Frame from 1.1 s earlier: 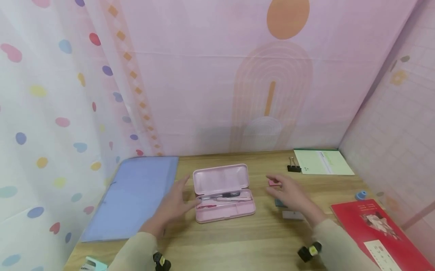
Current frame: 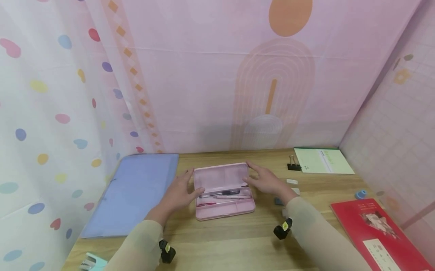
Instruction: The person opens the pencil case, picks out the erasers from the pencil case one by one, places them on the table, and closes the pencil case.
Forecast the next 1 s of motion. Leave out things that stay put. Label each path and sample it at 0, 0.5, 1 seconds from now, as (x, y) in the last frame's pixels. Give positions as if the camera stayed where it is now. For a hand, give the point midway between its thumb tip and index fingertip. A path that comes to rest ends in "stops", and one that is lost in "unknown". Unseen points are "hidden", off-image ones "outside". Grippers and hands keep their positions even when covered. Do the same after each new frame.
left hand: (189, 177) (191, 190) (202, 208)
right hand: (235, 168) (240, 182) (236, 196)

